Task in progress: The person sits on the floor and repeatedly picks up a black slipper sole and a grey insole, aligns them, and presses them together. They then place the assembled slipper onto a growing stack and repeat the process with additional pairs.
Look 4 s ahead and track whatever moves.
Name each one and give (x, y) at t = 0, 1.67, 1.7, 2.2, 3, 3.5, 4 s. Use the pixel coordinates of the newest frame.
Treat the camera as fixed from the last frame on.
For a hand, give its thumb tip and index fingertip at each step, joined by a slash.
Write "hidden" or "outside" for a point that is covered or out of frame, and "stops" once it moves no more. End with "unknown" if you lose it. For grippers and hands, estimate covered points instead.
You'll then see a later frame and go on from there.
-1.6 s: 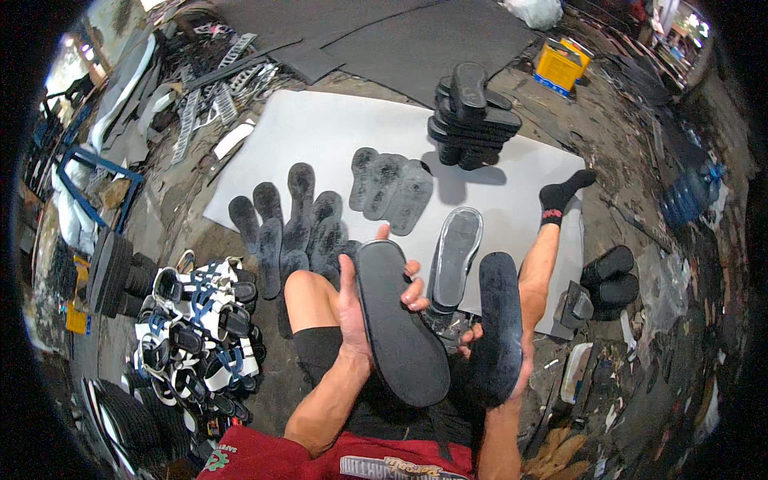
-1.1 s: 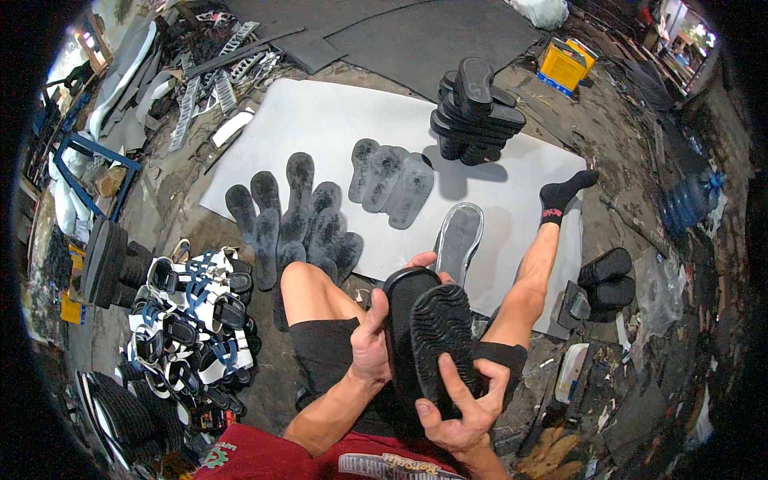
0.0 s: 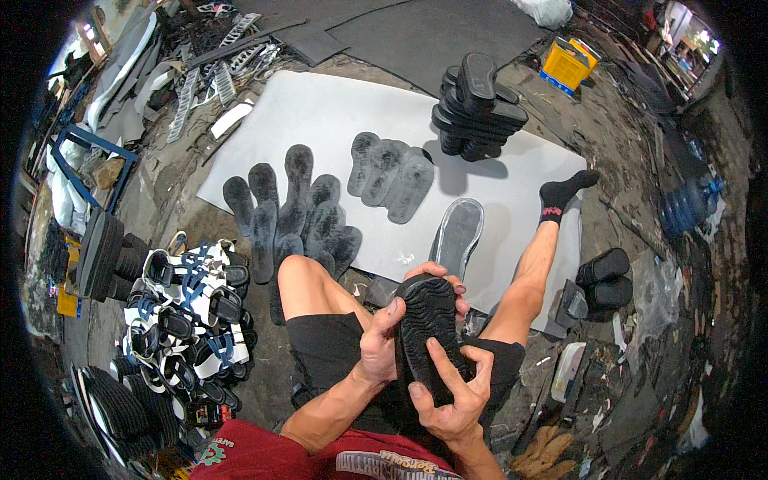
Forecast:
black slipper base: (406, 336) (478, 359) (476, 360) (458, 363) (445, 378) (447, 379) (430, 381)
black treaded sole: (431, 336) (482, 374) (481, 375) (467, 383) (450, 384) (448, 381) (430, 384)
left hand: (395, 301)/(440, 269) (450, 368)/(477, 404) (450, 371)/(476, 405) (441, 357)/(471, 353) (443, 333)/(477, 335) (451, 325)/(437, 341) (437, 313)/(435, 331)
right hand: (407, 386)/(429, 346) (529, 324)/(534, 323) (528, 325)/(532, 324) (490, 342)/(503, 334) (470, 356)/(489, 342) (470, 322)/(465, 342) (450, 315)/(439, 327)

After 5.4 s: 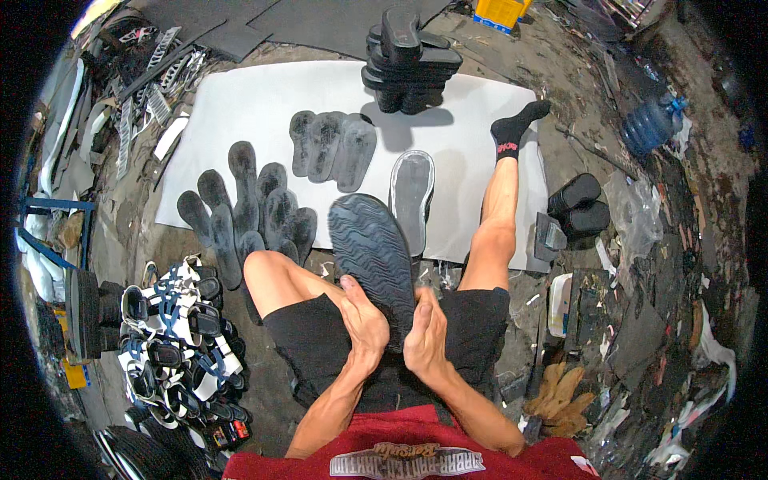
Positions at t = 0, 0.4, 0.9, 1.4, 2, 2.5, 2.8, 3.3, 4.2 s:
black slipper base: (376, 270) (384, 238) (401, 187) (406, 23) stops
black treaded sole: (373, 264) (381, 234) (394, 182) (407, 17) stops
dark grey flat sole: (302, 233) (302, 233) (302, 233) (302, 233) (302, 233) (302, 233) (302, 233) (282, 223) (274, 228)
left hand: (353, 281)/(361, 287) (360, 280)/(358, 276) (384, 230)/(362, 207) (337, 299)/(337, 294) (386, 299)/(379, 295) (317, 264)/(303, 259) (284, 261)/(272, 259) (278, 243)/(269, 242) (360, 185)/(340, 179)
right hand: (432, 294)/(415, 289) (417, 289)/(410, 297) (425, 235)/(407, 202) (394, 23)/(403, 16) (505, 201)/(501, 197) (514, 271)/(508, 274) (502, 259)/(496, 264) (498, 267)/(493, 272) (501, 265)/(498, 270)

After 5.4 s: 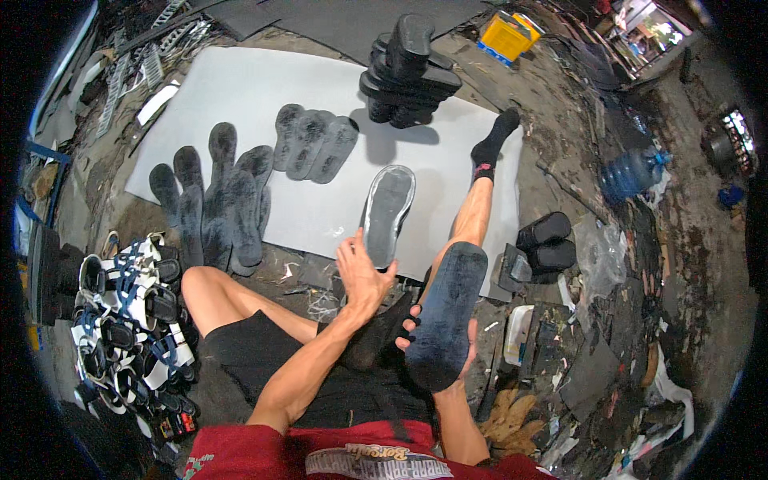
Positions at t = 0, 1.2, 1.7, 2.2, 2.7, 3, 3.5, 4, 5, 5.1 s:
black slipper base: (388, 216) (298, 327) (303, 329) (305, 327) (303, 325) (343, 318) (395, 326) (398, 347) (381, 354) (381, 355)
black treaded sole: (445, 316) (315, 327) (308, 330) (306, 328) (280, 330) (333, 313) (404, 348) (409, 356) (393, 358) (393, 359)
left hand: (391, 264)/(358, 231) (252, 301)/(298, 231) (267, 302)/(305, 231) (271, 291)/(307, 231) (276, 282)/(274, 236) (227, 296)/(271, 266) (369, 325)/(415, 356) (369, 338)/(418, 370) (375, 306)/(414, 296) (379, 301)/(416, 297)
right hand: (476, 320)/(428, 300) (332, 377)/(342, 336) (332, 370)/(344, 330) (332, 365)/(339, 324) (350, 346)/(360, 301) (431, 308)/(427, 303) (455, 297)/(454, 289) (454, 301)/(456, 290) (409, 326)/(427, 310) (411, 326)/(426, 311)

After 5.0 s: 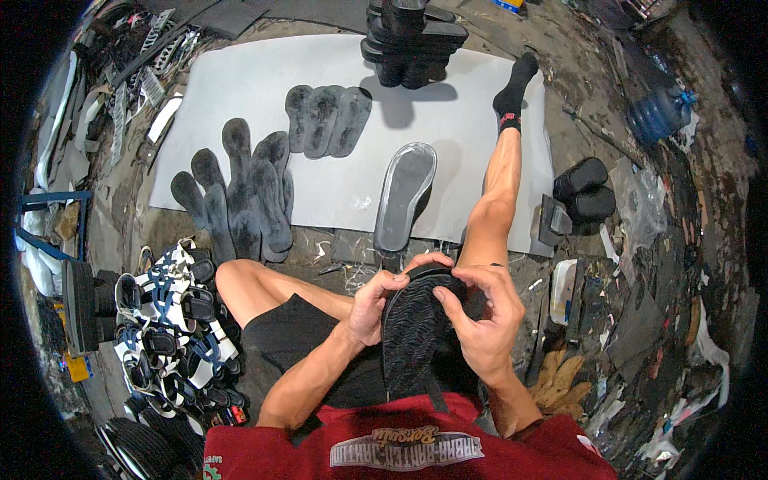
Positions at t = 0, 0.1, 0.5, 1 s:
left hand: (403, 276)/(446, 260) (407, 270)/(447, 261) (405, 270)/(446, 270) (415, 264)/(448, 269)
right hand: (442, 293)/(459, 274) (443, 293)/(458, 275) (441, 295)/(460, 275) (477, 272)/(450, 278)

